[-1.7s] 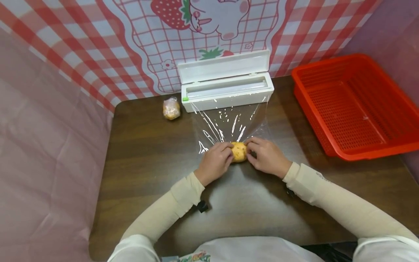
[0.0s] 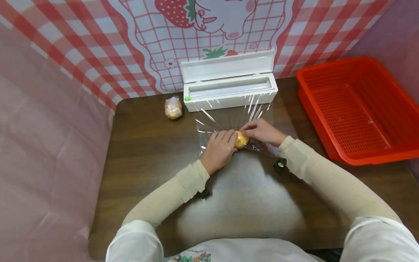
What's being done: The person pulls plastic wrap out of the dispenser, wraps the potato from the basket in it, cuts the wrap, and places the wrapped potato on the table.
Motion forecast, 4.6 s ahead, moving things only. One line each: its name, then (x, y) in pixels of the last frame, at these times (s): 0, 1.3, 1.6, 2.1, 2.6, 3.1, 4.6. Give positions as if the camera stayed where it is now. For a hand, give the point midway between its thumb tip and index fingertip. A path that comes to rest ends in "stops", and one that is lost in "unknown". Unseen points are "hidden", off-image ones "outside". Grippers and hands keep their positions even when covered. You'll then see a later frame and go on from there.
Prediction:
yellow potato: (240, 140) (236, 133) (237, 129) (237, 126) (236, 123) (236, 120) (229, 124)
clear plastic wrap sheet: (235, 127) (235, 120) (234, 118) (236, 118) (236, 116) (238, 117) (223, 121)
left hand: (240, 141) (239, 128) (240, 124) (240, 127) (236, 124) (237, 120) (200, 99)
right hand: (245, 133) (238, 132) (238, 130) (238, 128) (237, 122) (238, 120) (196, 102)

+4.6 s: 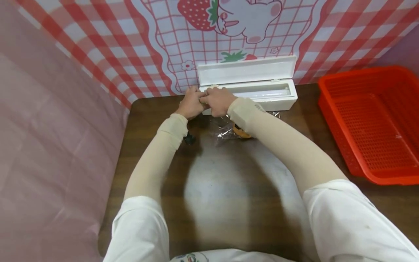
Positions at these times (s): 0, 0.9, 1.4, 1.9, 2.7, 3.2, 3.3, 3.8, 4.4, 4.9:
yellow potato: (242, 132) (242, 132) (242, 132) (244, 124) (253, 135) (252, 141) (251, 141) (256, 142) (253, 139) (255, 135)
clear plastic wrap sheet: (234, 130) (234, 130) (234, 130) (251, 128) (257, 139) (257, 146) (256, 147) (262, 148) (260, 144) (262, 139)
green slide cutter: hidden (280, 95) (287, 95) (294, 94) stops
left hand: (215, 103) (212, 106) (213, 105) (228, 108) (251, 136) (252, 145) (252, 146) (257, 137) (250, 136) (251, 135)
right hand: (211, 105) (281, 97) (266, 112) (248, 126) (252, 135) (252, 141) (253, 141) (256, 138) stops

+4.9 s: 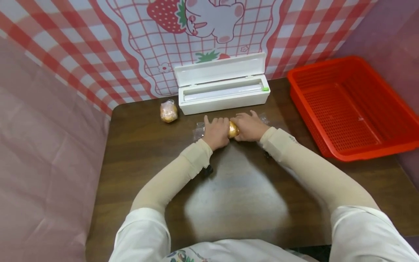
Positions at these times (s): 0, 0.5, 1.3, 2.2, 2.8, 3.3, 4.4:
yellow potato: (233, 130) (231, 134) (233, 130) (230, 122) (236, 132) (235, 141) (232, 151)
clear plastic wrap sheet: (233, 129) (231, 133) (233, 130) (229, 125) (235, 138) (234, 146) (230, 160)
left hand: (230, 131) (233, 137) (233, 132) (238, 122) (241, 121) (242, 131) (237, 137)
right hand: (237, 130) (236, 134) (237, 132) (244, 105) (238, 119) (229, 130) (224, 135)

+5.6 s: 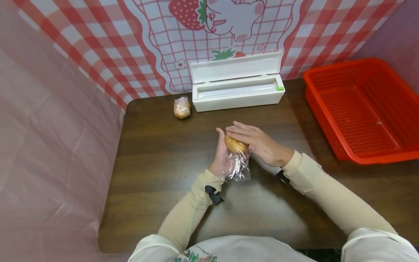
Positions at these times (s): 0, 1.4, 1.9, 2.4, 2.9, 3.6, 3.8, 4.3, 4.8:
yellow potato: (236, 143) (235, 140) (237, 140) (244, 154) (247, 154) (249, 164) (250, 167) (251, 160) (252, 162)
clear plastic wrap sheet: (236, 156) (232, 155) (237, 150) (245, 159) (247, 154) (249, 164) (250, 167) (251, 158) (252, 162)
left hand: (235, 128) (239, 131) (241, 132) (251, 141) (251, 141) (254, 150) (255, 154) (255, 148) (255, 149)
right hand: (241, 139) (231, 158) (235, 163) (248, 162) (249, 143) (247, 145) (248, 142) (245, 150) (245, 153)

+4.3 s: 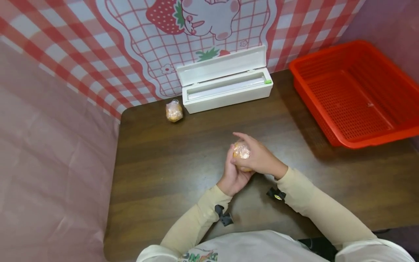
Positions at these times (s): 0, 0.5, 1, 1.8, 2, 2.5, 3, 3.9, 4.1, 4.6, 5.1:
yellow potato: (242, 156) (243, 158) (246, 164) (239, 153) (238, 152) (217, 142) (180, 128) (152, 115) (155, 115) stops
clear plastic wrap sheet: (242, 154) (243, 158) (246, 164) (239, 153) (238, 152) (217, 142) (180, 128) (152, 115) (155, 115) stops
left hand: (245, 143) (246, 144) (247, 148) (241, 141) (242, 147) (219, 138) (179, 124) (150, 112) (153, 112) stops
right hand: (236, 147) (235, 150) (237, 148) (237, 133) (234, 131) (249, 126) (256, 132) (256, 140) stops

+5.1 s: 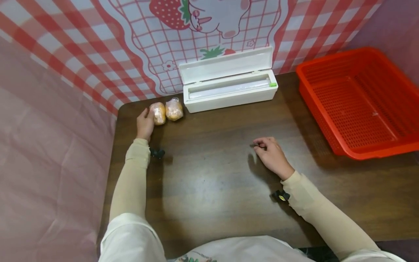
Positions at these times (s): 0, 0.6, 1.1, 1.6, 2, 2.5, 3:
left hand: (155, 109) (160, 106) (200, 126) (193, 118) (154, 111) (148, 112) unknown
right hand: (258, 144) (257, 141) (268, 135) (278, 112) (307, 91) (317, 91) (318, 96)

